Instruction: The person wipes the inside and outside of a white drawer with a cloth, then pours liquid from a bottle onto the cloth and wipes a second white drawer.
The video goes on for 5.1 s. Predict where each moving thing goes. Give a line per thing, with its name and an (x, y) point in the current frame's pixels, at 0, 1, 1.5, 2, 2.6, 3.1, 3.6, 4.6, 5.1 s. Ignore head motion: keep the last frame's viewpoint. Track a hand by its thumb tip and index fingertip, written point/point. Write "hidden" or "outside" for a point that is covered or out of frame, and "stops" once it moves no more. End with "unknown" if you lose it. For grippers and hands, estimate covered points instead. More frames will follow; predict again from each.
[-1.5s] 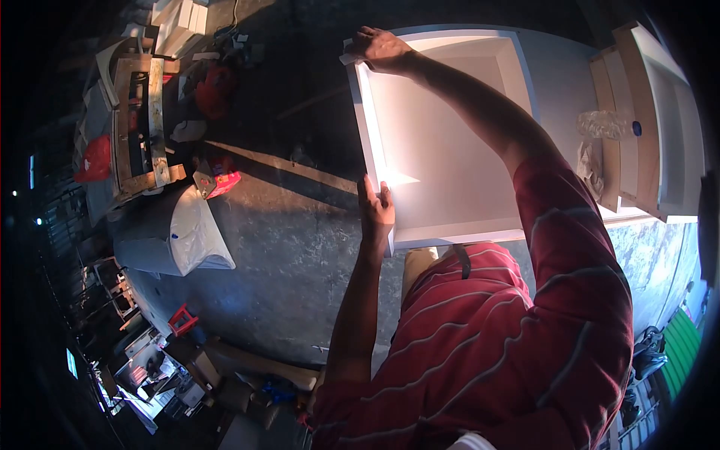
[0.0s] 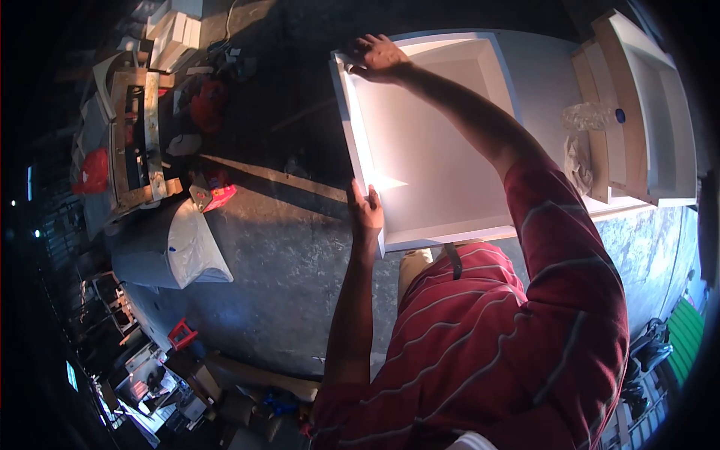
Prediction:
crumpled off-white wiping cloth: (348, 56) (390, 135) (382, 131) (382, 125) (466, 85) (476, 183) (444, 98) (431, 172) (476, 154)
right hand: (353, 59)/(349, 40) (394, 151)/(392, 136) (377, 151)/(379, 125) (384, 127)/(372, 114) (461, 86)/(466, 70) (482, 194)/(472, 175) (436, 122)/(434, 96) (436, 188)/(433, 162) (466, 172)/(475, 146)

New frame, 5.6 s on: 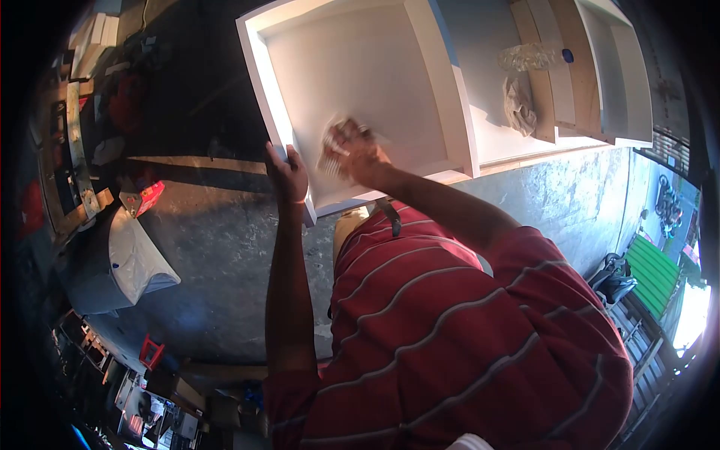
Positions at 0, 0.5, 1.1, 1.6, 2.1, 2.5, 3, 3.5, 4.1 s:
crumpled off-white wiping cloth: (342, 144) (383, 139) (320, 198) (317, 202) (354, 193) (397, 180) (345, 194) (464, 146) (501, 182)
white wooden drawer: (354, 96) (356, 97) (359, 100) stops
right hand: (344, 157)/(331, 140) (392, 147)/(372, 138) (327, 202)/(330, 200) (329, 208)/(314, 202) (345, 201)/(345, 194) (403, 186)/(407, 181) (347, 199)/(351, 193) (461, 154)/(457, 153) (507, 186)/(501, 174)

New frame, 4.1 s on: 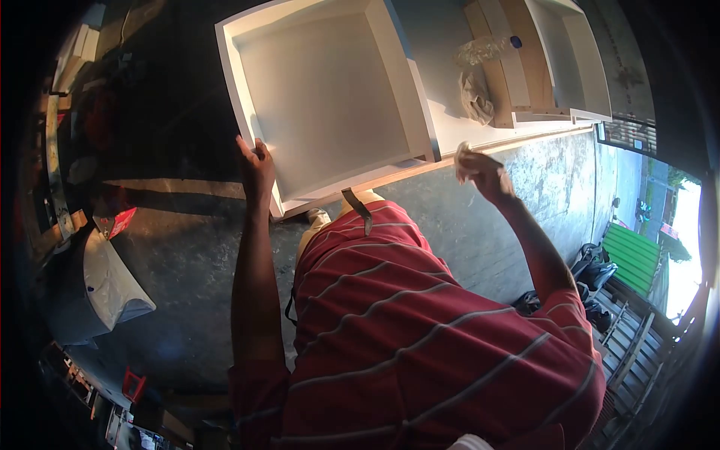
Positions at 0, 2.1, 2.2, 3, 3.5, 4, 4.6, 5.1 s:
crumpled off-white wiping cloth: (464, 162) (207, 57) (210, 50) (287, 187) (332, 170) (378, 156) (347, 164) (336, 172)
right hand: (470, 166)/(462, 154) (220, 52)/(205, 50) (219, 56)/(203, 50) (303, 183)/(293, 188) (339, 169)/(341, 165) (372, 157)/(371, 148) (342, 163)/(342, 155) (334, 170)/(336, 168)

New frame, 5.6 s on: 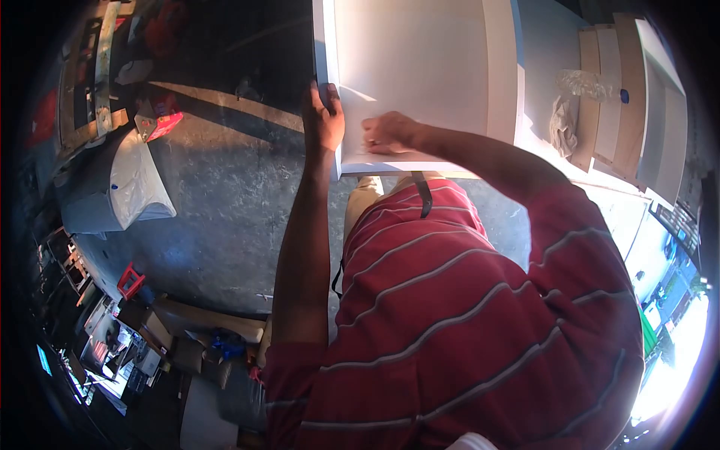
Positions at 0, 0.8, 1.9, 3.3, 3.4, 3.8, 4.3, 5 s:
crumpled off-white wiping cloth: (372, 145) (366, 82) (452, 101) outside outside outside (329, 14) outside
right hand: (373, 146)/(376, 142) (377, 99)/(365, 82) (445, 123)/(453, 108) outside outside outside (336, 21)/(332, 28) outside

